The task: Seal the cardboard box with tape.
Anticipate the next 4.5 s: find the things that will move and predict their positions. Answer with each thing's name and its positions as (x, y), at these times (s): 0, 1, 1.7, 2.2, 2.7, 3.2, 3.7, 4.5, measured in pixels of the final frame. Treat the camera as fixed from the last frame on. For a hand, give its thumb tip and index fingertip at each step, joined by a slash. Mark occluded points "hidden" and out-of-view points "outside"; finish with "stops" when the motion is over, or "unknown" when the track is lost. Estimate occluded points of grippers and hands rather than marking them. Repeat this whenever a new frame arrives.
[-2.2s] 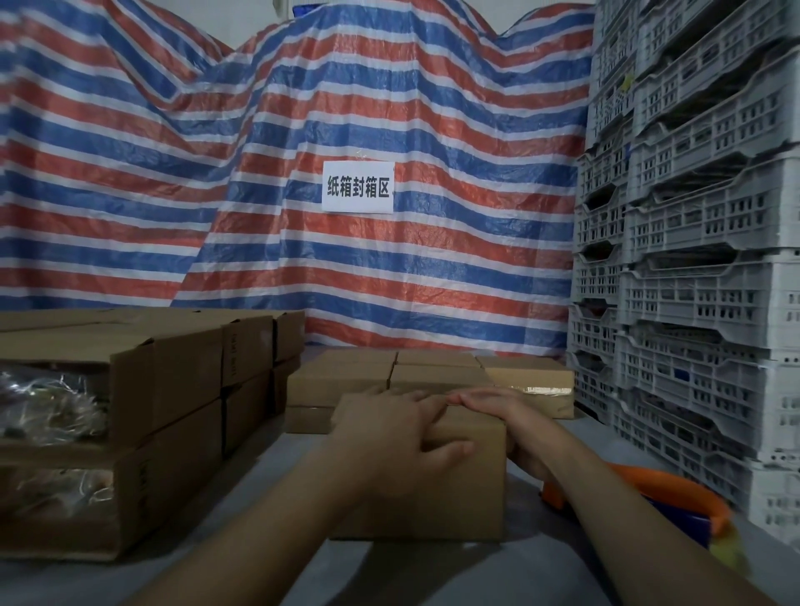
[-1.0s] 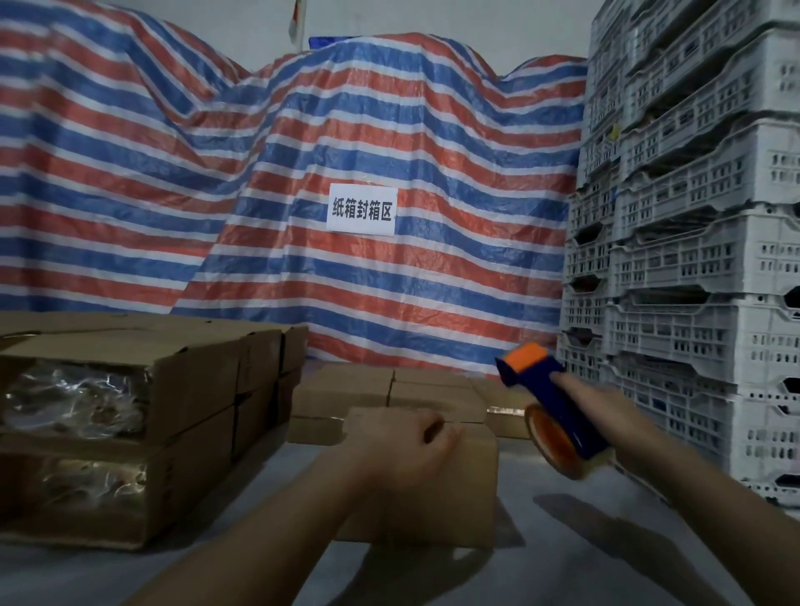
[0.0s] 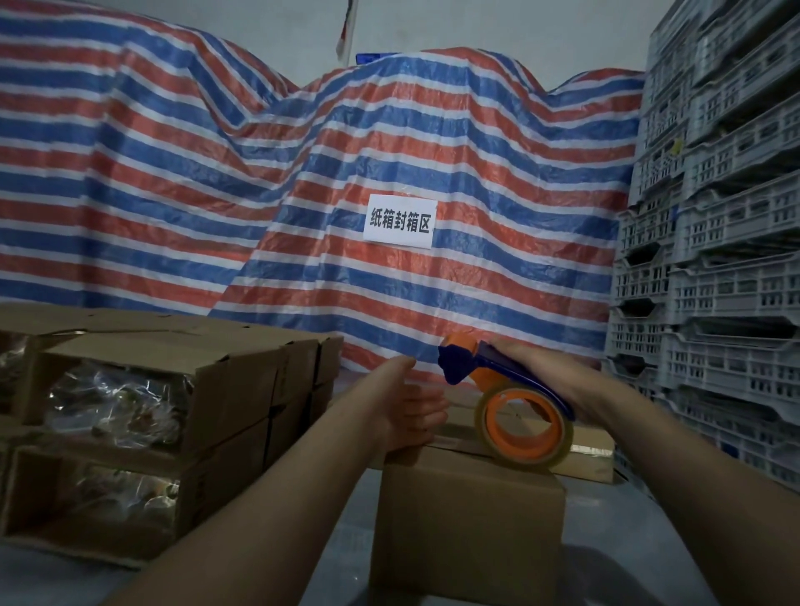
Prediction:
orange and blue tape dispenser: (510, 400) (511, 408) (506, 417) (495, 422) (495, 424) (496, 427) (493, 425) (555, 422)
left hand: (421, 364)/(446, 398) (424, 411)/(434, 396) (367, 400)/(370, 411) (368, 436)/(362, 453) (376, 456)/(373, 462) (390, 468)/(386, 481) (405, 418)/(399, 444) (399, 439)/(401, 457)
right hand: (489, 337)/(487, 382) (474, 352)/(483, 385) (457, 366)/(475, 391) (440, 373)/(464, 397) (440, 377)/(458, 398) (440, 380)/(449, 394) (442, 387)/(446, 396) (487, 380)/(529, 404)

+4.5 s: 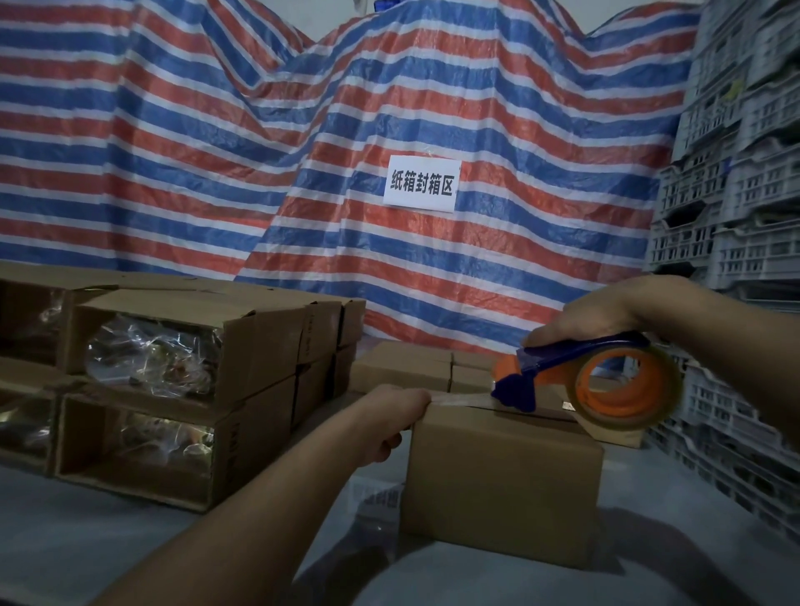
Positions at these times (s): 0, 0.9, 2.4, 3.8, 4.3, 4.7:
orange and blue tape dispenser: (590, 380) (593, 393) (657, 456) (690, 542) (708, 563) (708, 563)
left hand: (424, 397)/(426, 415) (518, 433)/(484, 422) (616, 475)/(581, 398) (616, 480)/(585, 432) (616, 482)/(587, 429) (610, 486)/(582, 423)
right hand: (516, 339)/(560, 364) (528, 345)/(572, 373) (616, 385)/(621, 414) (660, 486)/(738, 537) (606, 339)/(592, 376) (565, 349)/(537, 369)

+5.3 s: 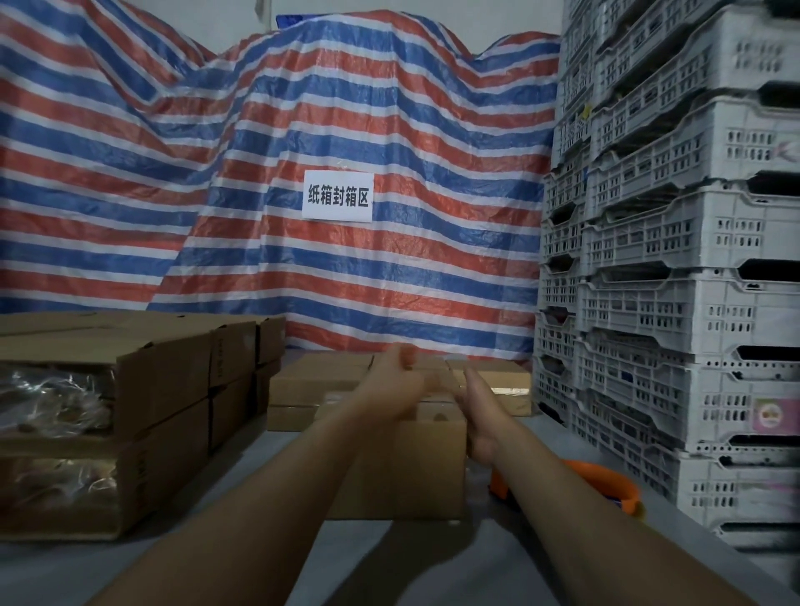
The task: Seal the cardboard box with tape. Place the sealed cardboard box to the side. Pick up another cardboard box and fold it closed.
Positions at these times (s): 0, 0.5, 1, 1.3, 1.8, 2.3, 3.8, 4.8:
small brown cardboard box: (392, 457) (389, 455) (430, 378) (515, 348) (525, 419) (505, 407) (467, 407) (467, 407)
small brown cardboard box: (90, 381) (90, 381) (90, 381) (90, 381) (90, 381) (90, 381) (90, 381) (68, 385)
left hand: (438, 376)/(431, 353) (357, 409)/(318, 385) (401, 345)/(376, 332) (482, 314)/(464, 320) (498, 380)/(487, 385) (484, 374)/(470, 386) (35, 206)/(91, 213) outside
right hand: (447, 354)/(423, 382) (425, 430)/(436, 411) (463, 354)/(477, 347) (543, 318)/(557, 332) (537, 381)/(547, 398) (518, 367)/(528, 386) (58, 254)/(57, 335) (109, 361)/(115, 335)

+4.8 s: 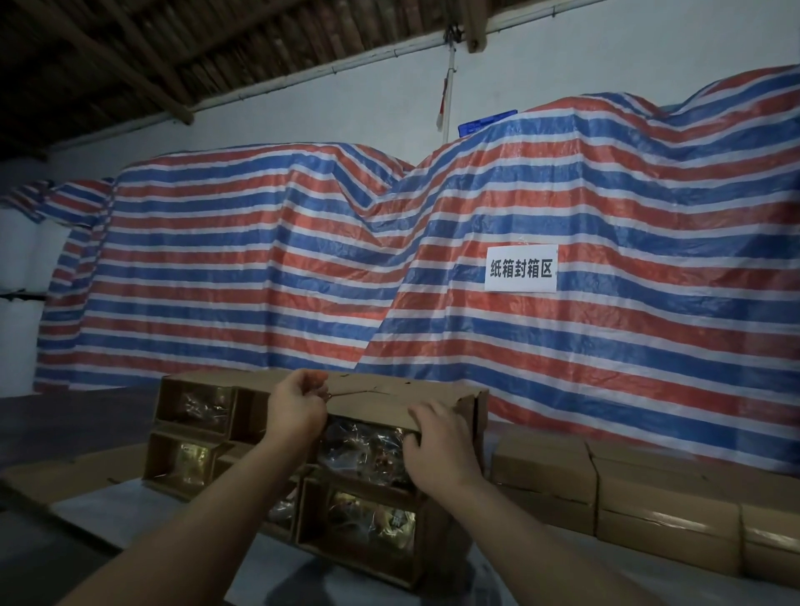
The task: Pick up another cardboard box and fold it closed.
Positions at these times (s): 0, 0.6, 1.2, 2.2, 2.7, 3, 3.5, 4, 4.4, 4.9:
small brown cardboard box: (369, 440) (390, 412) (554, 510) (639, 589) (637, 586) (636, 583) (634, 580) (637, 578) (637, 588) (632, 584)
left hand: (317, 394)/(326, 378) (358, 396)/(343, 363) (494, 406)/(498, 415) (655, 457)/(651, 469) unknown
right hand: (406, 427)/(405, 405) (429, 373)/(425, 383) (608, 428)/(604, 436) (632, 461)/(644, 490) unknown

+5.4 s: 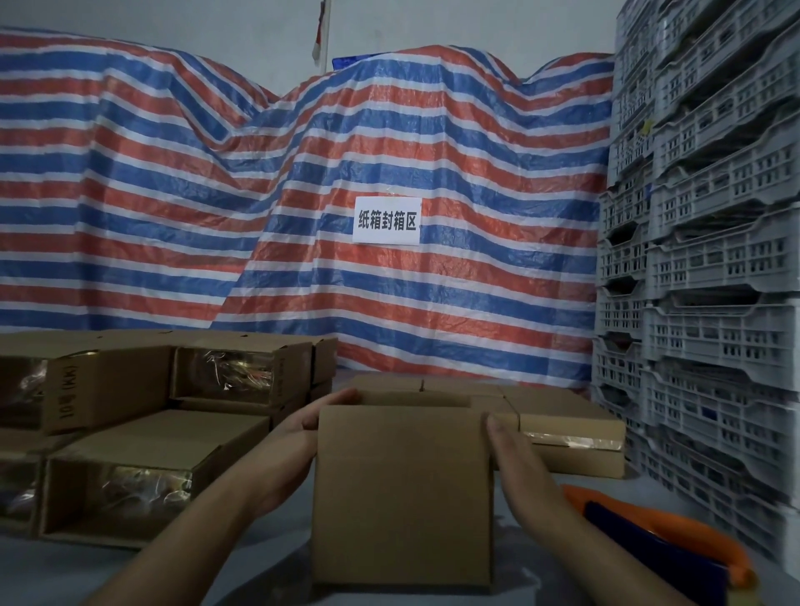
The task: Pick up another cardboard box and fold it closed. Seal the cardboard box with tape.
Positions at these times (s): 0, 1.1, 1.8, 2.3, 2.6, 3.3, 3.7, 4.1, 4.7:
orange and blue tape dispenser: (660, 545) (660, 545) (660, 545) (660, 545) (660, 545) (638, 549) (623, 532) (521, 368) (483, 391)
small brown cardboard box: (402, 492) (447, 497) (450, 507) (451, 505) (451, 510) stops
left hand: (349, 434)/(360, 390) (397, 426)/(411, 405) (396, 438)/(402, 424) (395, 433)/(402, 431) (503, 454)/(491, 429) (497, 463)/(480, 431) (500, 464)/(483, 429) (447, 382)/(451, 406) (407, 357)/(424, 380)
right hand: (486, 410)/(453, 411) (504, 423)/(490, 430) (499, 438)/(483, 410) (510, 438)/(481, 437) (508, 440)/(483, 437) (595, 514)/(639, 528) (584, 487)/(639, 525) (508, 304)/(500, 348) (457, 329)/(462, 368)

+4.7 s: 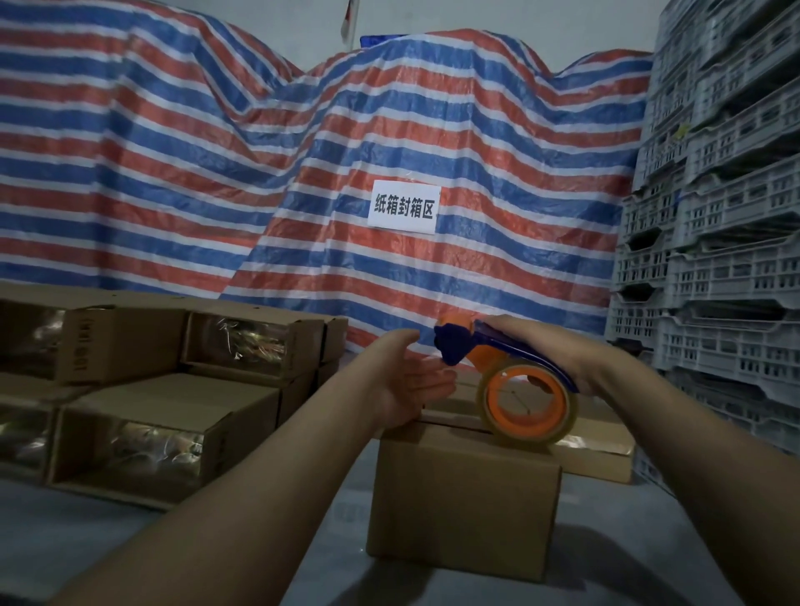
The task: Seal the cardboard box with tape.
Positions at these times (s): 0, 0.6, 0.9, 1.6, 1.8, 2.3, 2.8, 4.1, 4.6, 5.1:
orange and blue tape dispenser: (510, 379) (513, 380) (522, 383) (500, 398) (498, 399) (498, 400) (496, 400) (599, 410) (646, 469) (709, 459)
left hand: (430, 339)/(443, 364) (422, 380)/(421, 371) (399, 382)/(398, 367) (358, 417)/(361, 427) (371, 436)/(373, 446) (360, 434)/(362, 443) (415, 409)/(394, 429) (509, 452)/(476, 435) (542, 433)/(501, 428) (565, 475)/(548, 440)
right hand: (482, 315)/(484, 355) (474, 322)/(487, 359) (478, 330)/(492, 362) (445, 348)/(464, 371) (447, 348)/(463, 370) (447, 351)/(459, 369) (442, 353)/(452, 373) (526, 366)/(571, 389) (578, 409)/(595, 432) (618, 399)/(640, 424)

